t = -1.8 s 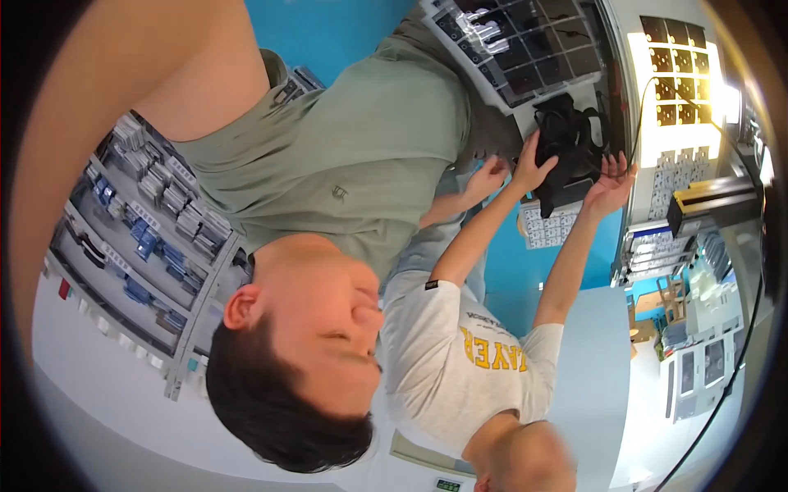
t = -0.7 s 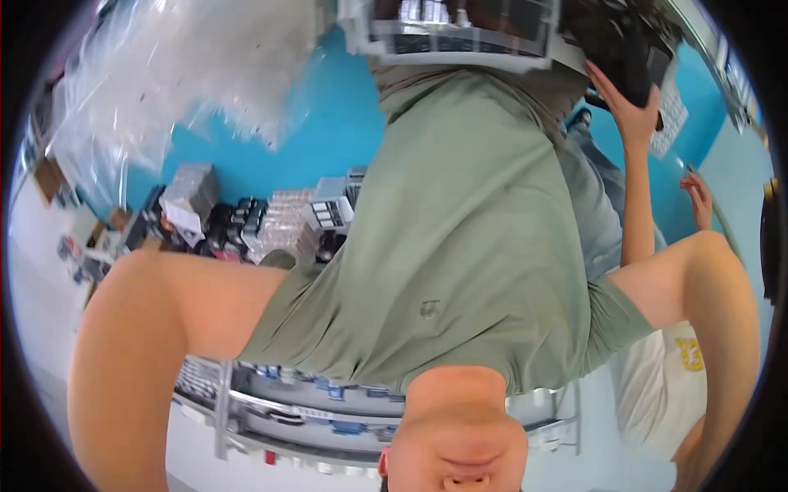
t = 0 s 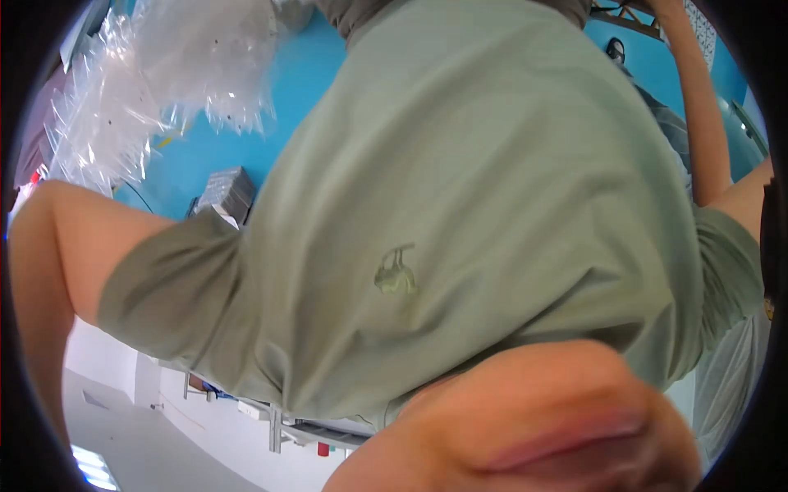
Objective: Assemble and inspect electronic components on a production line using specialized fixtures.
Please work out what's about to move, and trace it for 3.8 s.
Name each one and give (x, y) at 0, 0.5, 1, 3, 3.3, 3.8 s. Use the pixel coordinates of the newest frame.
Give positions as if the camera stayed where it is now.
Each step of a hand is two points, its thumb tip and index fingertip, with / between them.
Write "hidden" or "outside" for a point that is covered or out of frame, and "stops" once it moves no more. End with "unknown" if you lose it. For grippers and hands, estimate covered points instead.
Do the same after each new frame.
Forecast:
left hand: (475, 345)/(454, 292) (427, 229)/(377, 174) (309, 218)/(213, 204) outside outside outside
right hand: (571, 112)/(531, 92) outside unknown

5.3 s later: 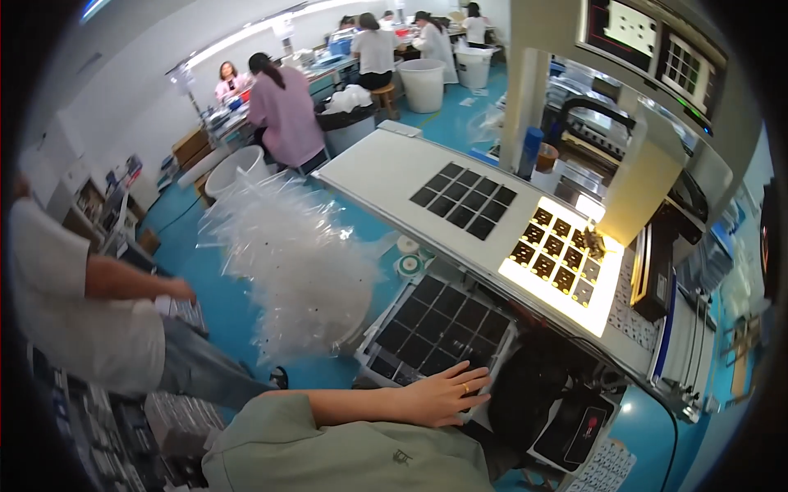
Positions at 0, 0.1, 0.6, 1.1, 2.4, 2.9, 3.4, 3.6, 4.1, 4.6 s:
left hand: (465, 419)/(489, 399) (462, 420)/(491, 394) (465, 415)/(488, 393) (467, 412)/(486, 397) (453, 414)/(476, 391) (448, 405)/(458, 385) (379, 327)/(382, 318) (374, 327)/(377, 318) (390, 367)/(392, 387) (390, 350)/(400, 327)
right hand: outside (627, 489)/outside (500, 455)/(498, 462) (503, 405)/(500, 411) (463, 419)/(463, 414) (468, 419)/(471, 413) (474, 417)/(468, 406) (469, 410)/(458, 406) (460, 397)/(458, 409) (446, 411)/(449, 427)

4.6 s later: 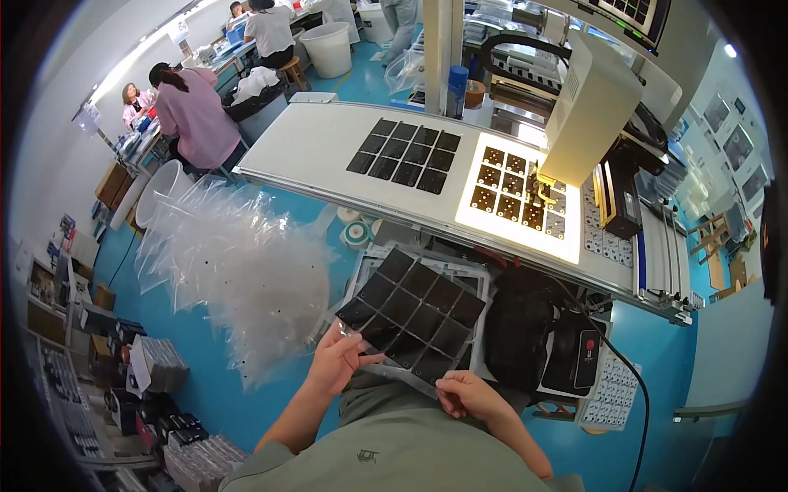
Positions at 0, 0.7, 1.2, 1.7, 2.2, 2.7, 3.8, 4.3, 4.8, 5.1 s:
clear sheet of twelve black panels: (410, 315) (272, 125) (293, 140) (299, 135) (318, 135) stops
left hand: (364, 339)/(364, 310) (242, 148)/(243, 138) (266, 164)/(243, 161) (289, 165)/(268, 157) (300, 165)/(277, 158) (321, 181)/(305, 164) (465, 287)/(463, 263) stops
right hand: (441, 382)/(450, 397) (478, 370)/(473, 380) (478, 369)/(473, 378) (474, 371)/(470, 380) (468, 374)/(464, 382) (479, 396)/(471, 401) (553, 346)/(565, 332) stops

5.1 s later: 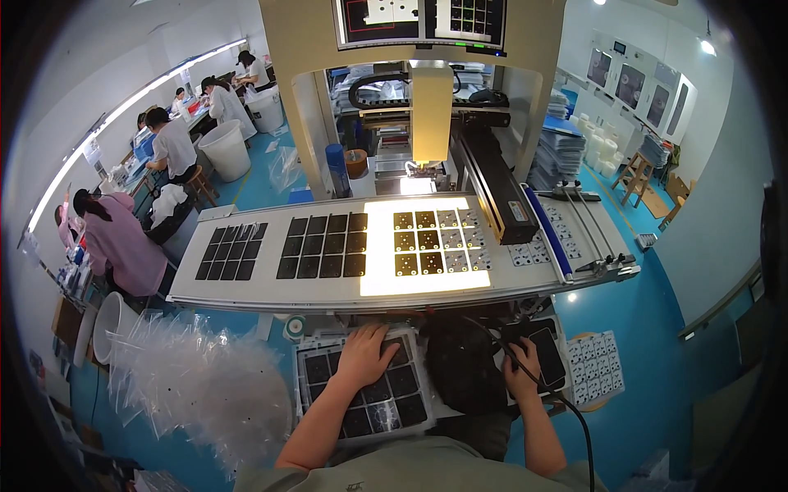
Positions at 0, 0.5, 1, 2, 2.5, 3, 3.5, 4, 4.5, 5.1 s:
left hand: (399, 346)/(390, 327) (398, 346)/(389, 327) (398, 346)/(385, 324) (404, 355)/(382, 327) (397, 335)/(379, 317) (409, 340)/(400, 318) (433, 345)/(438, 330) (434, 351)/(433, 347) (432, 359)/(432, 353) (427, 359)/(427, 355)
right hand: (513, 357)/(517, 345) (515, 355)/(517, 342) (516, 357)/(519, 344) (511, 359)/(520, 340) (511, 355)/(520, 336) (509, 371)/(517, 358) (471, 394)/(498, 363) (481, 384)/(494, 365) (493, 362)/(493, 358) (504, 355)/(497, 351)

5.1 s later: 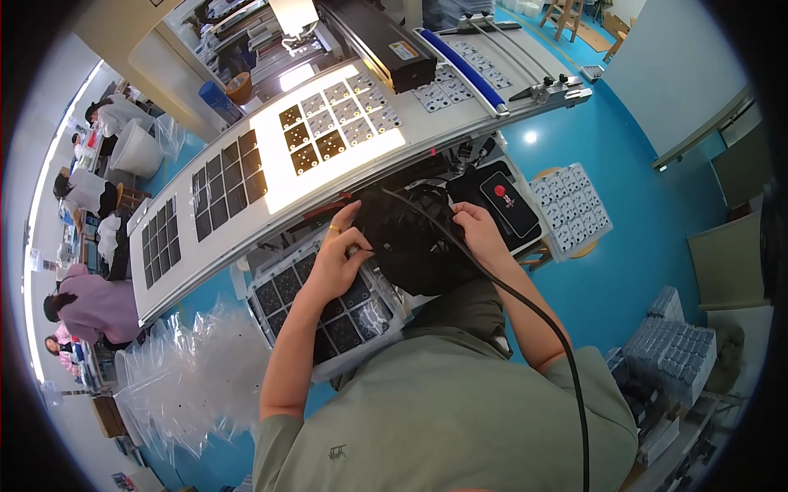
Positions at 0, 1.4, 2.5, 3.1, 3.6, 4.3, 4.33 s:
left hand: (370, 253)/(367, 249) (375, 252)/(372, 248) (385, 251)/(385, 243) (378, 250)/(378, 246) (378, 247)/(378, 243) stops
right hand: (458, 218)/(448, 216) (450, 217)/(447, 208) (455, 231)/(456, 224) (448, 225)/(437, 213) (470, 198)/(460, 184) (450, 203)/(440, 203) (450, 208)/(441, 207)

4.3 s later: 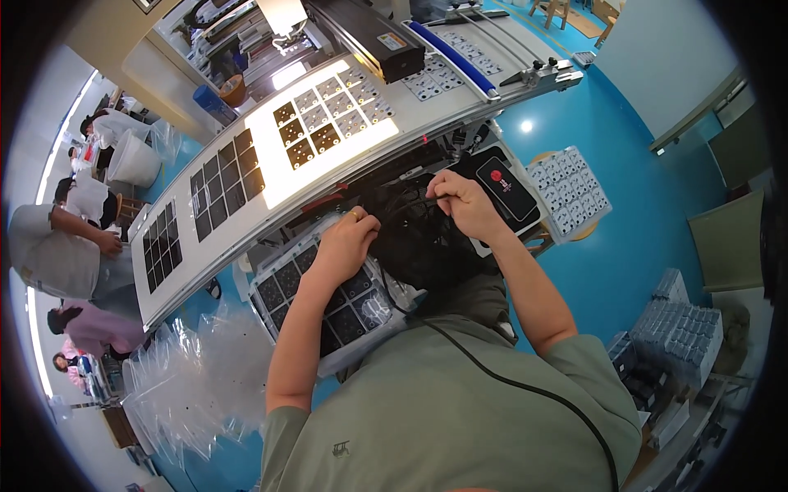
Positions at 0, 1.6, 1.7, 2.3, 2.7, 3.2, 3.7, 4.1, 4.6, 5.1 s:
black bag with cables: (417, 235) (440, 241) (442, 242) (441, 239) (430, 238) (431, 237) (422, 239) (425, 232) stops
left hand: (376, 233)/(376, 229) (434, 262)/(429, 250) (443, 267)/(437, 253) (422, 243)/(422, 238) (412, 274)/(412, 273) (386, 253)/(377, 219) (380, 231)/(376, 228) (380, 223)/(378, 222) (392, 209)/(391, 206) (403, 197)/(401, 195)
right hand: (448, 195)/(438, 195) (476, 272)/(485, 258) (476, 274)/(486, 261) (484, 269)/(477, 263) (489, 273)/(488, 277) (483, 245)/(481, 239) (439, 215)/(441, 200) (456, 228)/(441, 198) (450, 260)/(438, 208) (448, 253)/(452, 207)

